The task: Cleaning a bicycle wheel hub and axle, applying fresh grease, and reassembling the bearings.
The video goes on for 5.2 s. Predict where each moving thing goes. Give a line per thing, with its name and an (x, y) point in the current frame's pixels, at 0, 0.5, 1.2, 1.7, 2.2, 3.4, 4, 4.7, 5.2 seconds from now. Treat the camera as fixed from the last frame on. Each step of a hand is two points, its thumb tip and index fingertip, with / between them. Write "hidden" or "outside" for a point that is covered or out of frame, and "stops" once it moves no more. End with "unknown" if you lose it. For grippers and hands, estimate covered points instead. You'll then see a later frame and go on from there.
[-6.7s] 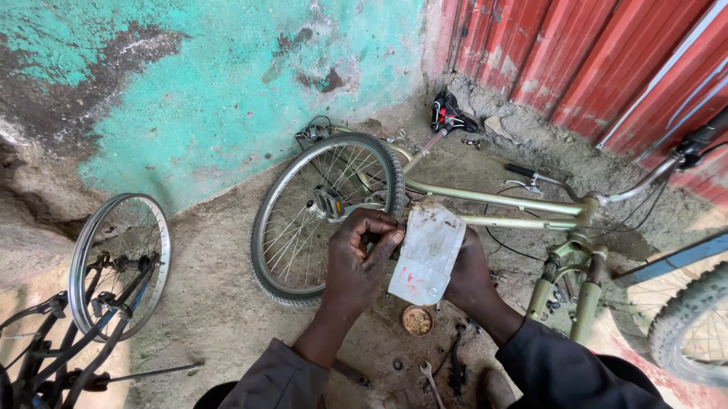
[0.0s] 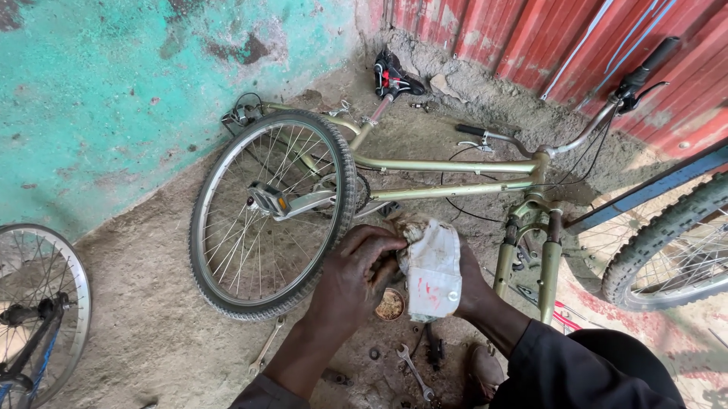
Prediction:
stained white rag: hidden hidden hidden (459, 277) (417, 285) outside stops
left hand: (394, 264)/(403, 245) (408, 257)/(408, 237) (399, 253)/(405, 238) (389, 247)/(407, 231) (336, 225)/(338, 224) (364, 252)/(352, 239) (336, 278)/(330, 263) (333, 262)/(315, 259) (332, 253)/(319, 242)

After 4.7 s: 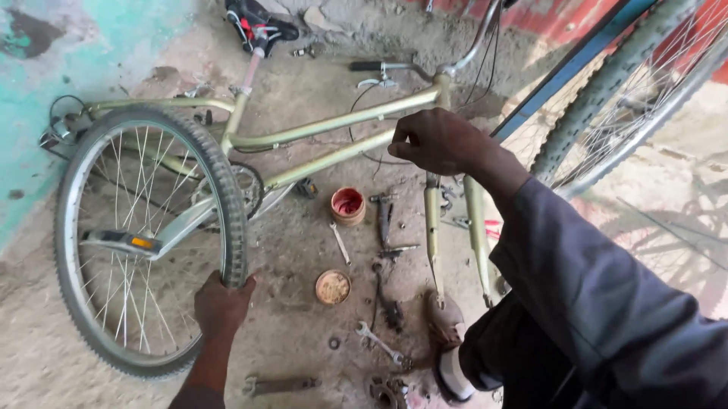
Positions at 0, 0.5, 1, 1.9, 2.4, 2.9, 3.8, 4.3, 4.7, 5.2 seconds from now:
stained white rag: outside outside outside outside outside outside (237, 318) (180, 279) (180, 290) (264, 273)
dark threaded axle: hidden hidden hidden (392, 221) (358, 268) (324, 329) (162, 248) (156, 219) (120, 218) (203, 228)
left hand: (252, 277)/(230, 281) (242, 273)/(220, 268) (320, 306)/(319, 299) (328, 304)/(329, 305) (356, 285)/(357, 295) (330, 341)/(334, 349) (186, 327)/(199, 315) (171, 280)/(206, 274) (139, 272)/(183, 257) (188, 302)/(182, 286)
right hand: (397, 147)/(405, 148) (381, 233)/(391, 237) (368, 224)/(384, 224) (381, 242)/(384, 242) (363, 282)/(372, 281) (375, 378)/(371, 367) (263, 235)/(234, 242) (226, 306)/(203, 282) (233, 297)/(215, 296) (234, 283)/(227, 298)

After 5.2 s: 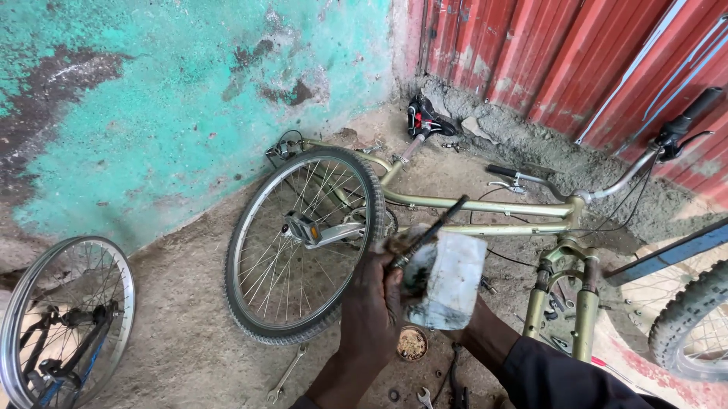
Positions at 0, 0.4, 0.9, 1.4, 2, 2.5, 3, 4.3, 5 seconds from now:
stained white rag: (445, 278) (445, 294) (435, 278) (456, 285) (454, 241) (454, 264) (442, 259) (457, 251) (442, 248)
dark threaded axle: (427, 234) (431, 241) (442, 238) (455, 237) (440, 233) (423, 225) (441, 227) (407, 220) (437, 221)
left hand: (397, 274)/(396, 263) (400, 273)/(396, 261) (398, 283)/(404, 263) (407, 274)/(413, 263) (391, 259)/(407, 280) (389, 260)/(401, 265) (405, 272)/(409, 277) (390, 261)/(408, 268) (399, 274)/(398, 253)
right hand: (399, 282)/(388, 290) (424, 274)/(417, 280) (435, 281)/(427, 286) (441, 284)/(433, 289) (444, 283)/(436, 288) (423, 254)/(412, 261) (432, 256)/(421, 263) (434, 260)/(436, 265) (435, 252)/(427, 233)

